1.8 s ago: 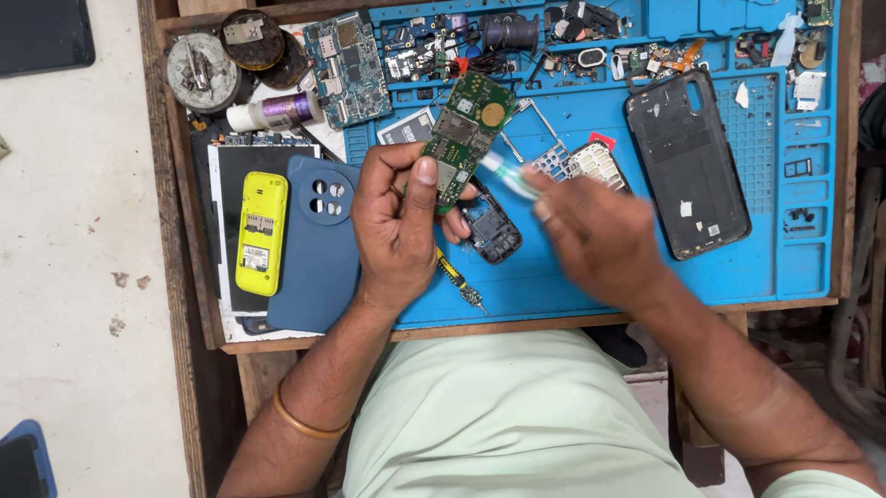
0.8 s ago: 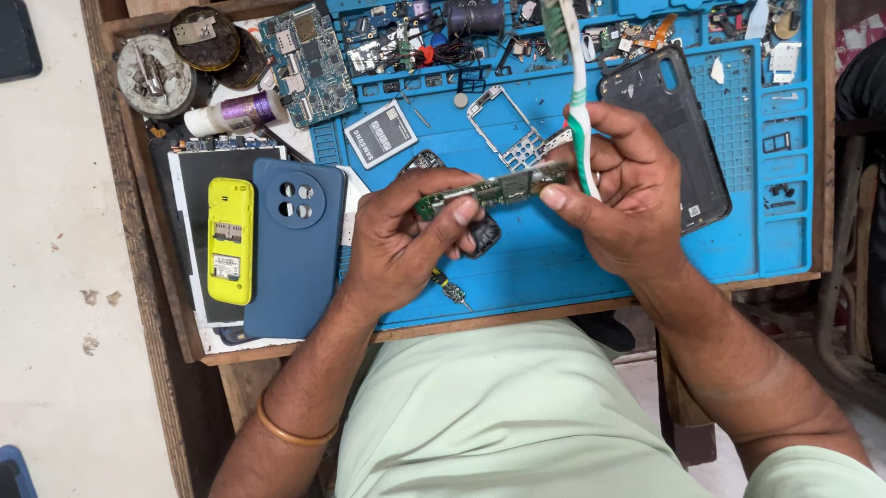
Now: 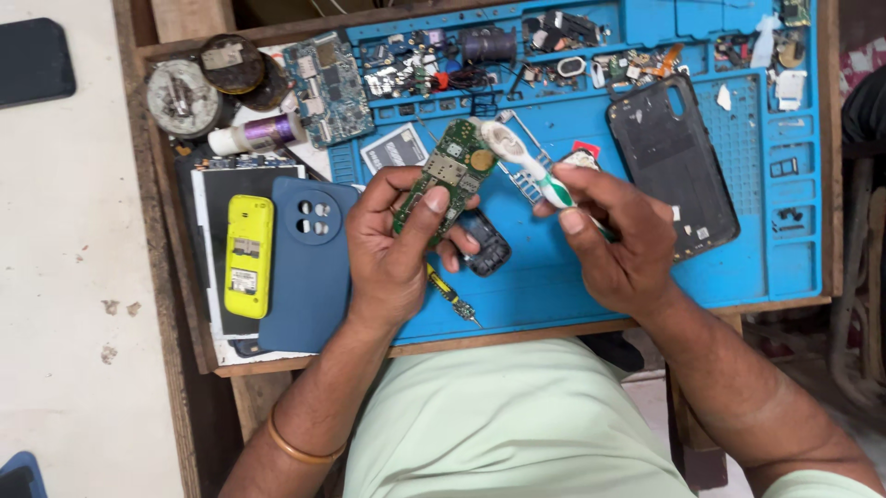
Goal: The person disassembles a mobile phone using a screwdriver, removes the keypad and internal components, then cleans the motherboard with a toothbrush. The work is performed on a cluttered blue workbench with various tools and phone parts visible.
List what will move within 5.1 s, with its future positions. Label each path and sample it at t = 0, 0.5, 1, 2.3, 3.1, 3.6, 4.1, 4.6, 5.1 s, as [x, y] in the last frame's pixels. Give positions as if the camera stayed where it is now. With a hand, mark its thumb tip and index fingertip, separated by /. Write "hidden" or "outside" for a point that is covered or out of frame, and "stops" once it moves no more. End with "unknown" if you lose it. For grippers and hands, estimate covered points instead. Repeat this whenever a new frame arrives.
green phone motherboard: [446, 177] [416, 169] [414, 189] [406, 176] [407, 178] [422, 187] [420, 189] [394, 174] [399, 164]
white and green toothbrush: [548, 184] [508, 185] [500, 182] [483, 203] [482, 208] [495, 191] [479, 212] [505, 190] [484, 205]
left hand: [436, 195]/[444, 183] [408, 189]/[418, 163] [397, 191]/[408, 172] [356, 184]/[390, 167] [360, 185]/[393, 169] [374, 192]/[403, 174] [370, 193]/[402, 175] [345, 178]/[379, 165] [347, 172]/[382, 155]
right hand: [566, 212]/[569, 169] [536, 212]/[523, 174] [529, 216]/[516, 177] [521, 226]/[504, 192] [520, 234]/[524, 237] [525, 225]/[519, 217] [523, 222]/[506, 182] [534, 220]/[520, 180] [518, 236]/[500, 202]

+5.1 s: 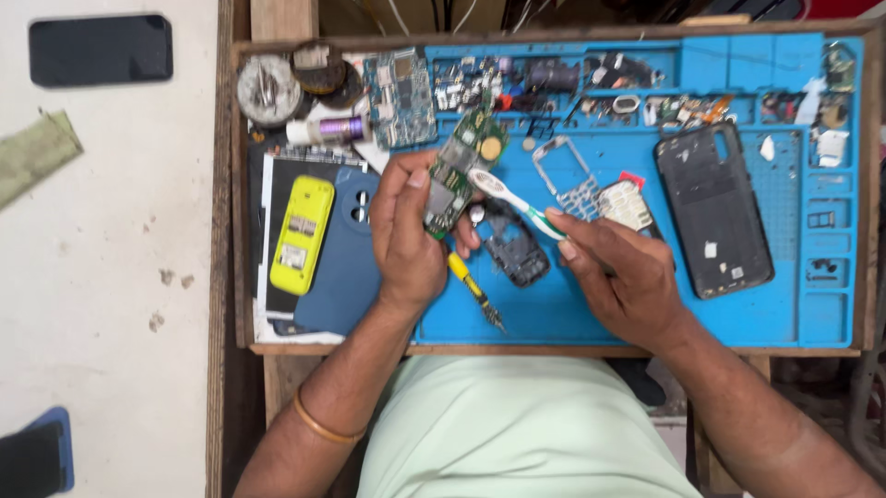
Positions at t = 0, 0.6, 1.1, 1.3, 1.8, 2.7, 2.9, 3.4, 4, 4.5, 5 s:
green phone motherboard: [462, 170] [474, 176] [478, 176] [468, 159] [501, 184] [557, 215] [528, 199] [501, 188] [504, 192] [491, 176] [470, 171]
white and green toothbrush: [536, 217] [498, 244] [512, 225] [540, 209] [528, 207] [578, 185] [587, 179] [570, 186] [572, 172] [543, 199] [549, 192]
left hand: [415, 171]/[447, 160] [427, 180]/[460, 168] [429, 180]/[460, 167] [424, 173]/[455, 156] [450, 177]/[482, 188] [546, 230]/[548, 228] [518, 213]/[525, 209] [498, 200]/[496, 153] [500, 196]/[500, 163] [489, 197]/[477, 156] [469, 188]/[460, 158]
right hand: [564, 250]/[552, 216] [544, 262]/[526, 226] [550, 247]/[538, 213] [568, 238]/[555, 205] [564, 236]/[552, 203] [555, 262]/[595, 177] [578, 242]/[600, 178] [596, 219]/[586, 182] [595, 211]/[590, 173] [570, 230]/[562, 194] [577, 225]/[572, 188]

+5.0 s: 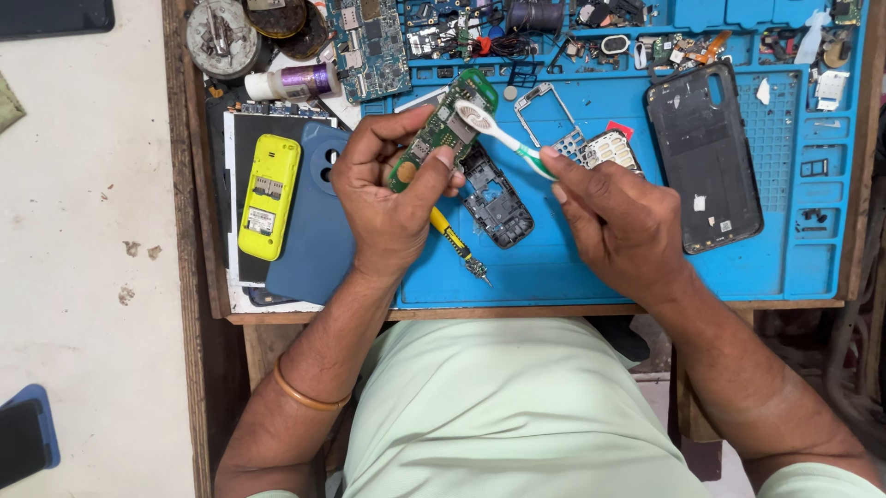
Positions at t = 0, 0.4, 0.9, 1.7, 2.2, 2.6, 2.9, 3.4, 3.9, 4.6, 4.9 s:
green phone motherboard: [442, 133] [464, 146] [439, 128] [426, 144] [417, 156] [414, 157] [407, 163] [432, 185] [425, 184] [521, 221] [554, 209]
white and green toothbrush: [527, 152] [527, 149] [542, 134] [491, 188] [512, 177] [537, 167] [521, 186] [502, 193] [519, 191] [586, 133] [638, 106]
left hand: [441, 151]/[430, 119] [464, 167]/[457, 132] [432, 143]/[426, 106] [380, 123]/[429, 112] [378, 118]/[425, 119] [388, 119]/[424, 123] [383, 120]/[422, 131] [371, 139]/[455, 166] [342, 132]/[450, 173] [562, 264]/[531, 188] [552, 249]/[544, 201]
right hand: [558, 187]/[551, 147] [558, 182]/[551, 150] [568, 175]/[563, 133] [529, 212]/[515, 177] [549, 199]/[533, 166] [569, 192]/[554, 162] [560, 203]/[547, 172] [540, 215]/[524, 192] [558, 206]/[551, 181] [577, 210]/[566, 164] [616, 182]/[606, 137]

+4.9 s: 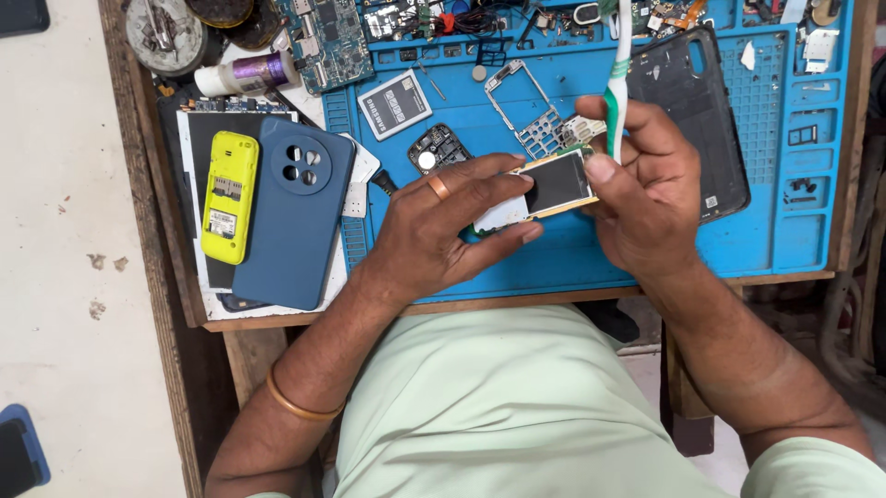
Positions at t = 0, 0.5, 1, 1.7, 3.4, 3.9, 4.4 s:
green phone motherboard: [533, 192] [458, 133] [446, 130] [449, 141] [541, 160] [512, 151] [393, 201]
white and green toothbrush: [619, 76] [555, 105] [513, 136] [551, 85] [531, 58] [507, 32] [379, 107]
left hand: [533, 235]/[522, 185] [409, 139]/[452, 111] [402, 137]/[439, 113] [398, 132]/[438, 120] unknown
right hand: [598, 160]/[587, 112] [586, 156]/[580, 113] [550, 172]/[536, 130] [579, 135]/[578, 90] [583, 128]/[575, 139] [554, 111]/[546, 119] [426, 158]/[419, 165]

